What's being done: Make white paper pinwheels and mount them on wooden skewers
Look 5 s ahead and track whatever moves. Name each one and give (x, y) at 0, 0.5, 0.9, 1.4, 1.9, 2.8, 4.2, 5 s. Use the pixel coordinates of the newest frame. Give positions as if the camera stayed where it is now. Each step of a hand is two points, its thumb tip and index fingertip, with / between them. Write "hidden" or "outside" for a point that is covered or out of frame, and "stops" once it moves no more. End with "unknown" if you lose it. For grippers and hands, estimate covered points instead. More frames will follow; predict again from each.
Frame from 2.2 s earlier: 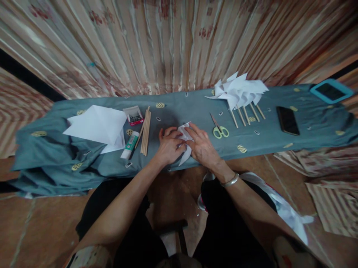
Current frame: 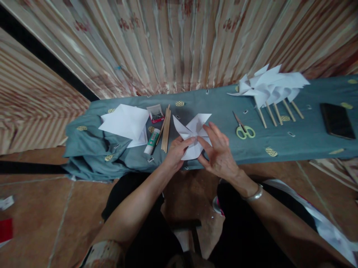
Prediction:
white paper pinwheel: (194, 136) (192, 136) (191, 135) (193, 134) (193, 135) (193, 134) (189, 131) (191, 145)
left hand: (198, 138)/(197, 136) (197, 137)/(194, 134) (195, 136)/(191, 131) (195, 135)/(191, 130) (196, 135)/(192, 132) (195, 135)/(191, 133) (191, 133)/(187, 131) (191, 146)/(190, 141)
right hand: (199, 153)/(195, 139) (197, 154)/(192, 139) (196, 155)/(191, 140) (200, 144)/(201, 143) (200, 144)/(201, 145) (200, 145)/(201, 147) (199, 146)/(198, 145) (177, 117)/(170, 114)

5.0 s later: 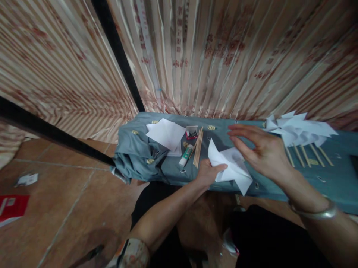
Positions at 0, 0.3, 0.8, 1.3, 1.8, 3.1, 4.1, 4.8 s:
white paper pinwheel: (230, 165) (228, 174) (227, 179) (228, 179) (227, 178) (201, 138) (172, 122) (173, 122)
left hand: (233, 166)/(227, 162) (229, 175)/(224, 172) (229, 180)/(225, 175) (229, 180)/(226, 174) (227, 179)/(225, 174) (203, 139)/(197, 138) (174, 123)/(169, 121) (175, 124)/(170, 121)
right hand: (230, 141)/(223, 138) (198, 133)/(197, 136) (195, 134)/(193, 135) (191, 134)/(192, 134) (192, 133)/(192, 135) (227, 152)/(224, 153) (199, 133)/(197, 135) (192, 131)/(189, 127)

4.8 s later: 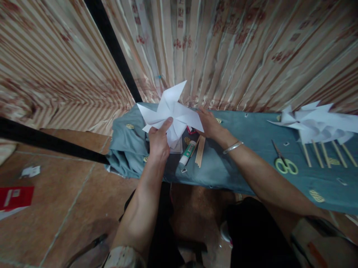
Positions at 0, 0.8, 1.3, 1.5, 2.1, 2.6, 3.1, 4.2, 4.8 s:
white paper pinwheel: (172, 115) (173, 116) (175, 117) (175, 117) (175, 117) (178, 117) (209, 127) (225, 132) (246, 144)
left hand: (174, 117)/(169, 114) (176, 117)/(171, 112) (177, 117)/(172, 114) (177, 117)/(172, 115) (177, 118)/(173, 115) (181, 119)/(176, 117) (213, 128)/(205, 127) (228, 133)/(221, 134) (245, 147)/(241, 146)
right hand: (194, 125)/(191, 120) (193, 128)/(190, 118) (192, 129)/(189, 119) (192, 131)/(189, 119) (192, 129)/(189, 122) (207, 133)/(207, 134) (235, 156)/(235, 157) (242, 154)/(238, 156) (251, 153)/(248, 153)

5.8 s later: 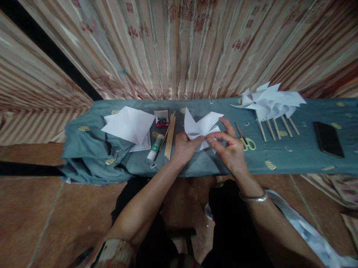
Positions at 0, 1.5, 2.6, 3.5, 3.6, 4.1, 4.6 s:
white paper pinwheel: (204, 132) (204, 134) (205, 136) (205, 140) stops
left hand: (205, 138)/(203, 134) (204, 139)/(204, 137) (208, 139)/(204, 139) (205, 142)/(199, 144) stops
right hand: (208, 139)/(208, 139) (207, 139)/(207, 140) (206, 140)/(214, 126) (205, 142)/(206, 140) stops

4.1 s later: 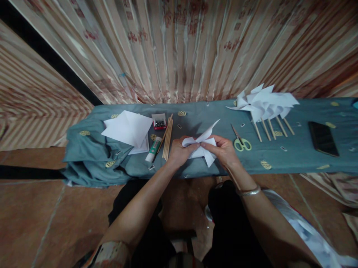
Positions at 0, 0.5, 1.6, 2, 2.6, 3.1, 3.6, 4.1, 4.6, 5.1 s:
white paper pinwheel: (200, 144) (201, 144) (202, 145) (202, 144) (202, 144) (203, 145) (203, 145) (202, 145) (201, 145) (205, 154)
right hand: (200, 144)/(202, 141) (201, 144)/(202, 141) (202, 145)/(203, 142) (202, 146)/(202, 142) (201, 147)/(201, 143) (201, 147)/(201, 144) (200, 148)/(200, 145) (202, 146)/(201, 143) (203, 148)/(201, 145) (207, 154)/(201, 151)

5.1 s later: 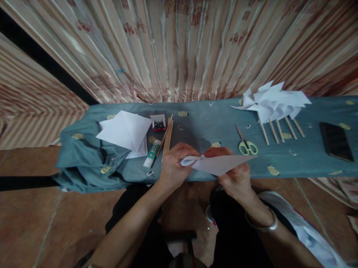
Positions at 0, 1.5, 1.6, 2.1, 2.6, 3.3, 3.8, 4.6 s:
white paper pinwheel: (208, 162) (208, 166) (209, 166) (209, 166) (205, 163) (201, 169) (201, 168) (208, 185)
left hand: (199, 158)/(201, 157) (199, 163)/(201, 162) (198, 161)/(200, 162) (198, 161)/(201, 161) (198, 161)/(197, 161) (203, 168)/(195, 165) (203, 165)/(196, 165) (200, 175)/(197, 175)
right hand: (210, 162)/(204, 159) (212, 164)/(203, 162) (212, 165)/(203, 161) (211, 165)/(204, 160) (210, 164)/(202, 162) (205, 169)/(202, 166) (208, 169)/(202, 163) (208, 183)/(202, 175)

